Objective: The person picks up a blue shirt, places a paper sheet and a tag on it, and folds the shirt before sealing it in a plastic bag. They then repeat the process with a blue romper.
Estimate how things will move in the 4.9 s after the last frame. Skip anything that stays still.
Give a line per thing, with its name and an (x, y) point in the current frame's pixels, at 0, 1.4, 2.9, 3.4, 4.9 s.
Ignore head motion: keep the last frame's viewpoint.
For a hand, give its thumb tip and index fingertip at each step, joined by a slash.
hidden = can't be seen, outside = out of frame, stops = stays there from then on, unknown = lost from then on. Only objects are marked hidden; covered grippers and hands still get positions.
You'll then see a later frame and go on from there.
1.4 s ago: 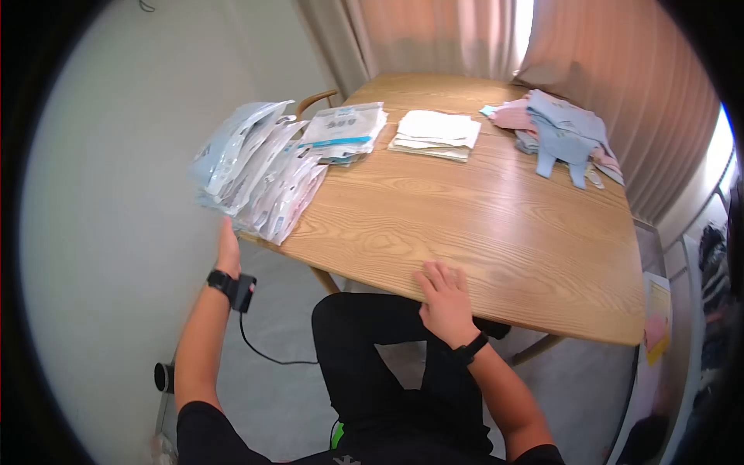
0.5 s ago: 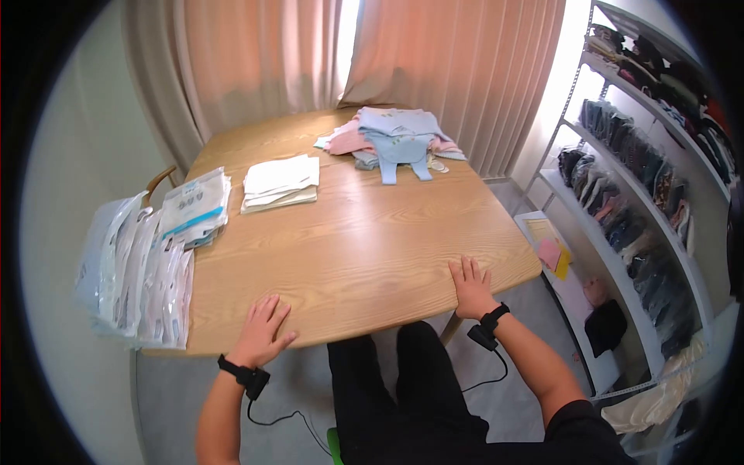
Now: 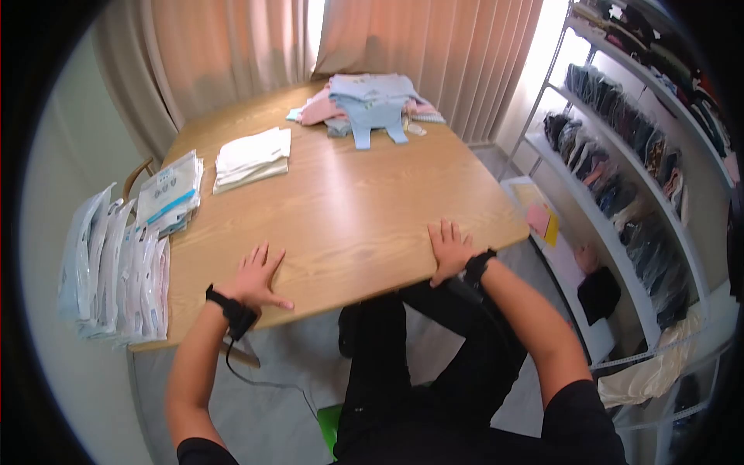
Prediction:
light blue baby shirt: (372, 87) (360, 89) (369, 259) (334, 225) (355, 233)
clothing hang tags: hidden hidden hidden (385, 297) (386, 157)
left hand: (291, 310)/(279, 253) (326, 161)/(331, 180) (292, 315)/(293, 312) (221, 226)/(218, 204) (260, 168)/(258, 167)
right hand: (438, 279)/(434, 226) (356, 117)/(363, 99) (439, 296)/(424, 274) (454, 177)/(444, 163) (381, 182)/(386, 160)

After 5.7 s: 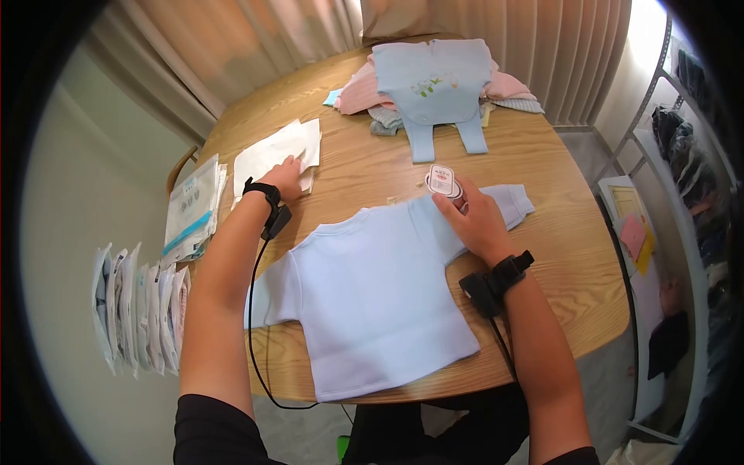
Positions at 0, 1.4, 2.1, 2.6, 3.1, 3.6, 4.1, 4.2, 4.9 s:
white paper sheet: (277, 153) (371, 276) (373, 269) (366, 264) (363, 264) (354, 269) (345, 272) stops
clothing hang tags: (444, 185) (443, 212) (443, 212) (431, 210) (417, 211) (387, 263) (391, 276) (389, 273) (384, 271)
left hand: (295, 185)/(299, 162) (388, 328)/(384, 283) (401, 317)/(391, 262) (406, 301)/(391, 248) (401, 298)/(392, 249) (393, 283)/(380, 239) (390, 286)/(389, 248) (391, 287)/(389, 246) (398, 308)/(388, 237)
right hand: (435, 200)/(451, 181) (445, 206)/(447, 186) (444, 206)/(446, 187) (444, 206)/(446, 191) (446, 201)/(447, 185) (415, 249)/(403, 240) (417, 258)/(405, 255) (416, 258)/(404, 251) (412, 255)/(403, 242)

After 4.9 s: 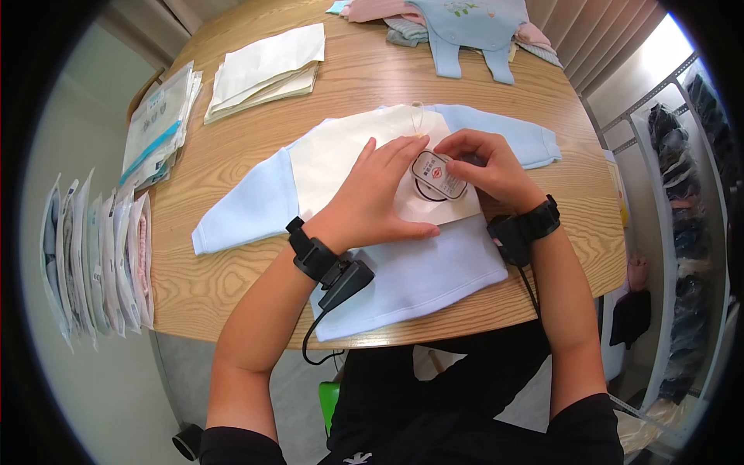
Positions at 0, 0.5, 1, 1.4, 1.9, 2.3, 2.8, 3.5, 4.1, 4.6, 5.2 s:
clothing hang tags: (438, 176) (460, 168) (446, 165) (440, 163) (436, 160) (426, 151) (426, 148) (427, 148) (427, 147) (428, 148) (427, 158)
left hand: (428, 228)/(427, 141) (418, 225)/(420, 158) (419, 228)/(417, 171) (425, 219)/(417, 170) (413, 178)/(408, 166) (392, 149)/(392, 144) (387, 148)/(385, 142) stops
right hand: (449, 168)/(436, 153) (463, 156)/(447, 142) (453, 155)/(444, 141) (451, 154)/(445, 139) (450, 151)/(441, 141) (454, 148)/(444, 128) (455, 149)/(447, 136) (457, 148)/(453, 136) (454, 148)/(447, 134) stops

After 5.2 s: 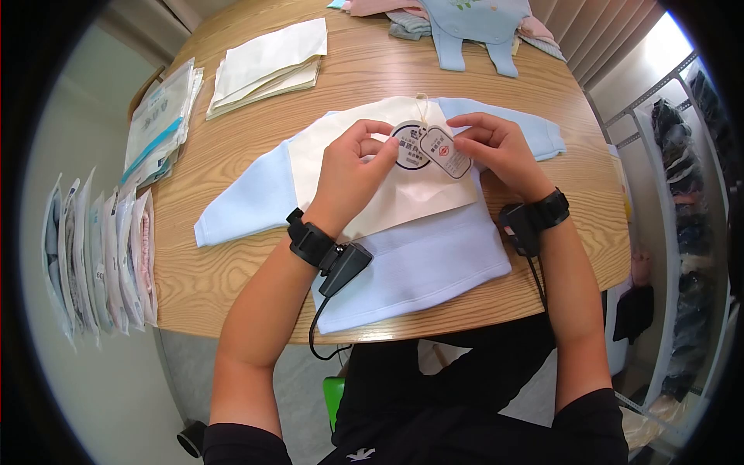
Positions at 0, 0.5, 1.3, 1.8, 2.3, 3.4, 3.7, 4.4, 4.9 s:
light blue baby shirt: (400, 235) (400, 235) (399, 236) (400, 237) (399, 237) (398, 236) (397, 233) (449, 174) (441, 169)
clothing hang tags: (431, 149) (428, 160) (493, 204) stops
left hand: (395, 144)/(390, 136) (409, 164)/(399, 129) (415, 182)/(405, 138) (413, 181)/(405, 138) (410, 181)/(406, 137) (365, 147)/(361, 115) (360, 136)/(352, 115) (352, 121)/(362, 135) (315, 110)/(329, 110)
right hand: (456, 142)/(446, 126) (458, 140)/(446, 126) (517, 122)/(535, 97) (512, 109)/(497, 101) (501, 119)/(460, 107) (507, 113)/(491, 89) (467, 137)/(442, 119) (514, 120)/(511, 110) (515, 125)/(526, 100)

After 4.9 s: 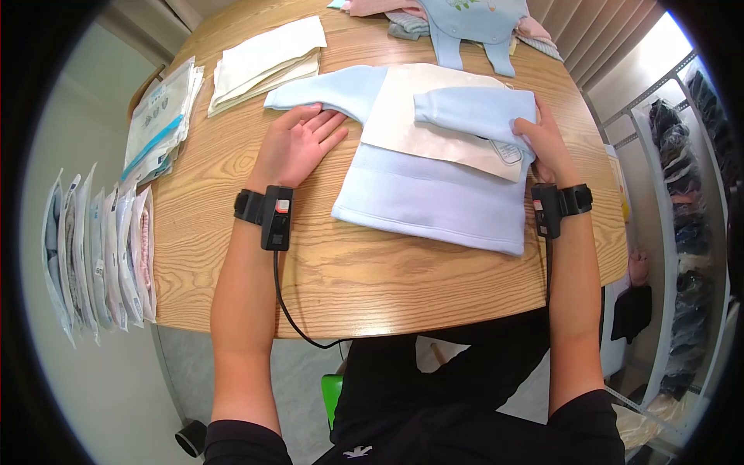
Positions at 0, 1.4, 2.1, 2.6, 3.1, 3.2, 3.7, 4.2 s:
light blue baby shirt: (439, 165) (418, 210) (420, 217) (429, 223) stops
left hand: (316, 107)/(329, 107) (367, 143)/(360, 105) (353, 145)/(351, 115) (360, 147)/(355, 125) (359, 146)/(355, 120) (359, 146)/(355, 122) (370, 148)/(358, 121) (369, 149)/(356, 125)
right hand: (513, 123)/(524, 99) (485, 138)/(481, 123) (485, 129)/(485, 127) (491, 125)/(490, 124) (492, 130)/(491, 120) (491, 130)/(489, 121) (485, 127)/(485, 121) (486, 126)/(484, 119)

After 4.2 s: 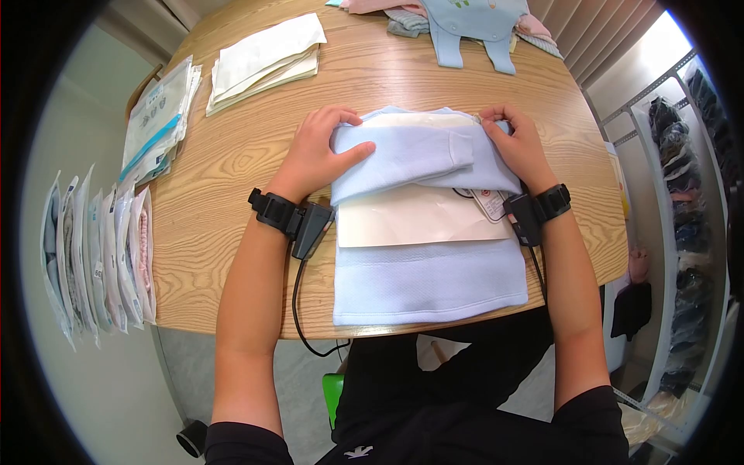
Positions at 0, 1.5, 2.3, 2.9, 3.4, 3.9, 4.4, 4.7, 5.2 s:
light blue baby shirt: (427, 221) (425, 222) (423, 217) (430, 172) (423, 145) (410, 140) stops
left hand: (368, 148)/(354, 124) (377, 170)/(362, 121) (355, 122)/(341, 105) (323, 144)/(334, 146) (340, 108)/(350, 91) (289, 93)/(325, 86) (331, 118)/(330, 98) (330, 120)/(328, 97) (310, 102)/(327, 96)
right hand: (485, 124)/(484, 117) (469, 131)/(478, 114) (466, 145)/(482, 109) (498, 122)/(524, 109) (492, 125)/(509, 118) (488, 128)/(493, 123) (470, 134)/(485, 108) (470, 135)/(485, 107) (479, 125)/(482, 110)

